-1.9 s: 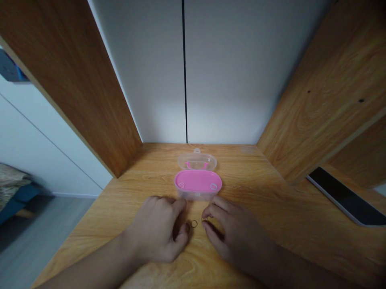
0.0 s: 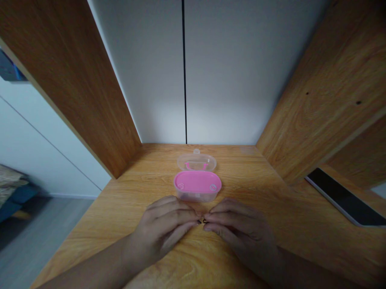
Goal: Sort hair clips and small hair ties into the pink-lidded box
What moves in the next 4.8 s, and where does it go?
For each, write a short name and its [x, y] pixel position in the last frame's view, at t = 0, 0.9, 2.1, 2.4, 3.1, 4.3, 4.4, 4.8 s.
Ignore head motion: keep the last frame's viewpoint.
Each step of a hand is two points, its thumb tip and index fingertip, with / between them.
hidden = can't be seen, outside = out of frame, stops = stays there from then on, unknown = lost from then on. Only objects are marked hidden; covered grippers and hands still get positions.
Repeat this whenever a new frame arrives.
small black hair tie: [199, 222] [201, 228] [195, 213] [197, 217] [198, 218] [199, 231] [200, 232] [199, 228]
small black hair tie: [205, 222] [204, 226] [203, 216] [201, 217] [200, 219] [201, 232] [201, 234] [201, 229]
left hand: [193, 225]/[203, 220] [196, 232]/[205, 230] [194, 216]/[197, 214] [195, 220]/[201, 216] [194, 220]/[198, 220] [203, 233]/[199, 232] [202, 232]/[197, 230] [203, 237]/[198, 232]
right hand: [208, 226]/[204, 221] [204, 233]/[204, 228] [205, 219]/[205, 220] [204, 218]/[200, 217] [204, 220]/[199, 217] [209, 231]/[192, 231] [208, 231]/[193, 230] [204, 230]/[198, 226]

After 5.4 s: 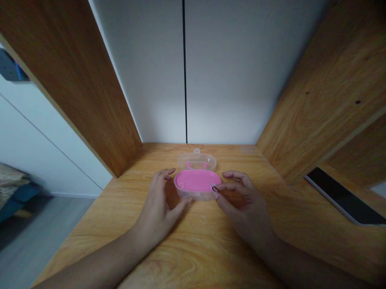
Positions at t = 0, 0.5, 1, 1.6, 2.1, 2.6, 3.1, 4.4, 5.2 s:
clear plastic box with pink tray and handle: [197, 184] [206, 189] [208, 191] [200, 184] stops
small black hair tie: [215, 189] [220, 185] [220, 185] [209, 177] stops
small black hair tie: [216, 189] [220, 186] [221, 186] [211, 178] stops
small pale yellow hair tie: [186, 221] [186, 221] [186, 221] [186, 221] [190, 222] [194, 223] [198, 224] hidden [195, 218]
small pale yellow hair tie: [203, 219] [203, 219] [203, 219] [203, 219] [203, 219] [202, 225] hidden hidden [207, 210]
left hand: [186, 197]/[176, 172] [192, 205]/[181, 171] [195, 208]/[183, 173] [187, 196]/[179, 172] [176, 208]/[175, 207] [178, 209]/[176, 214] [192, 229]/[195, 233] [195, 235]/[212, 231] [196, 225]/[201, 218]
right hand: [217, 191]/[216, 190] [219, 187]/[220, 185] [220, 185]/[221, 181] [219, 212]/[212, 212] [207, 222]/[205, 226] [206, 226]/[205, 229] [209, 215]/[200, 217] [205, 220]/[196, 221] [211, 212]/[209, 214]

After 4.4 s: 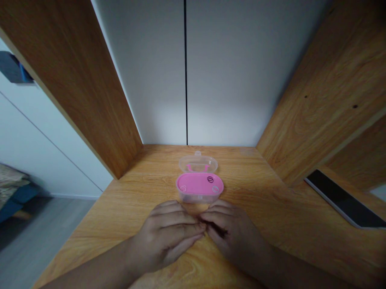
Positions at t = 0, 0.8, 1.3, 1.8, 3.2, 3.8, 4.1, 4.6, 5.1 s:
small pale yellow hair tie: hidden [196, 220] [192, 225] [194, 214] [201, 220] [200, 222] [200, 221] [199, 226] [199, 229]
small pale yellow hair tie: hidden [208, 211] [215, 215] [211, 214] [203, 220] [202, 220] [202, 222] [201, 221] [202, 231]
left hand: [196, 237]/[213, 232] [197, 227]/[202, 220] [201, 235]/[192, 227] [195, 220]/[199, 213] [200, 223]/[207, 224] [201, 227]/[201, 231] [200, 226]/[201, 230] [199, 225]/[199, 232] [200, 230]/[199, 236]
right hand: [205, 222]/[197, 223] [212, 214]/[210, 216] [211, 218]/[220, 219] [215, 217]/[210, 212] [209, 220]/[198, 219] [210, 226]/[195, 216] [206, 227]/[196, 218] [204, 228]/[197, 220] [202, 233]/[197, 229]

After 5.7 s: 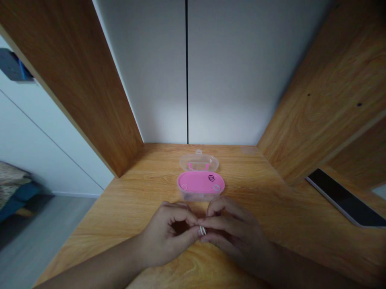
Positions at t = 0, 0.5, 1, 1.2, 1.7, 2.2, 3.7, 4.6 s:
small pale yellow hair tie: [201, 230] [201, 227] [203, 239] [204, 242] [204, 232] [202, 231] [203, 214] [202, 218]
small pale yellow hair tie: [204, 230] [207, 231] [205, 240] [206, 242] [206, 232] [204, 232] [205, 216] [204, 220]
left hand: [204, 230]/[203, 235] [206, 229]/[210, 244] [208, 240]/[211, 244] [209, 243]/[212, 244] [206, 246]/[210, 241] [205, 239]/[203, 241] [198, 218]/[206, 217] [201, 220]/[199, 225]
right hand: [204, 236]/[198, 224] [205, 236]/[202, 228] [206, 245]/[200, 237] [206, 248]/[201, 238] [206, 232]/[203, 229] [205, 237]/[202, 227] [207, 218]/[200, 214] [208, 222]/[202, 220]

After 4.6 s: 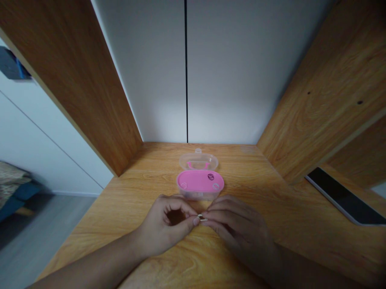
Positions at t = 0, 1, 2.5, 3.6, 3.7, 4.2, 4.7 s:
clear plastic box with pink tray and handle: [200, 184] [200, 184] [189, 192] [197, 192] stops
small black hair tie: [210, 177] [210, 177] [200, 185] hidden hidden hidden hidden
small black hair tie: [212, 177] [212, 177] [202, 186] hidden hidden hidden hidden
small pale yellow hair tie: [201, 217] [199, 207] [179, 185] hidden hidden hidden hidden
small pale yellow hair tie: [203, 219] [200, 207] [181, 185] hidden hidden hidden hidden
left hand: [199, 219]/[198, 224] [195, 210]/[200, 209] [189, 193]/[173, 177] [194, 207]/[179, 168] [193, 207]/[183, 170] [199, 216]/[187, 175] [196, 207]/[188, 176]
right hand: [207, 221]/[201, 219] [212, 213]/[211, 196] [206, 205]/[214, 169] [209, 202]/[205, 184] [209, 203]/[205, 187] [210, 203]/[205, 189] [206, 209]/[206, 189]

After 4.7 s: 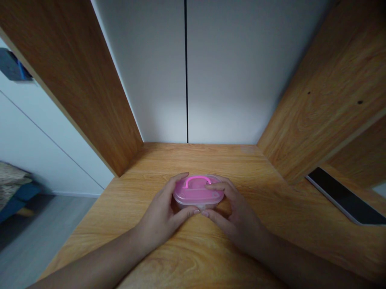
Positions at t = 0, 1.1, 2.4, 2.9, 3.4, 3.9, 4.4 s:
clear plastic box with pink tray and handle: [199, 193] [202, 196] [270, 166] [288, 168] [289, 167] [289, 167] [284, 166]
left hand: [196, 207]/[188, 177] [198, 210]/[190, 177] [185, 194]/[185, 201] [189, 186]/[186, 194] stops
right hand: [207, 209]/[206, 189] [209, 208]/[209, 193] [260, 169]/[289, 163] [272, 164]/[330, 163] unknown

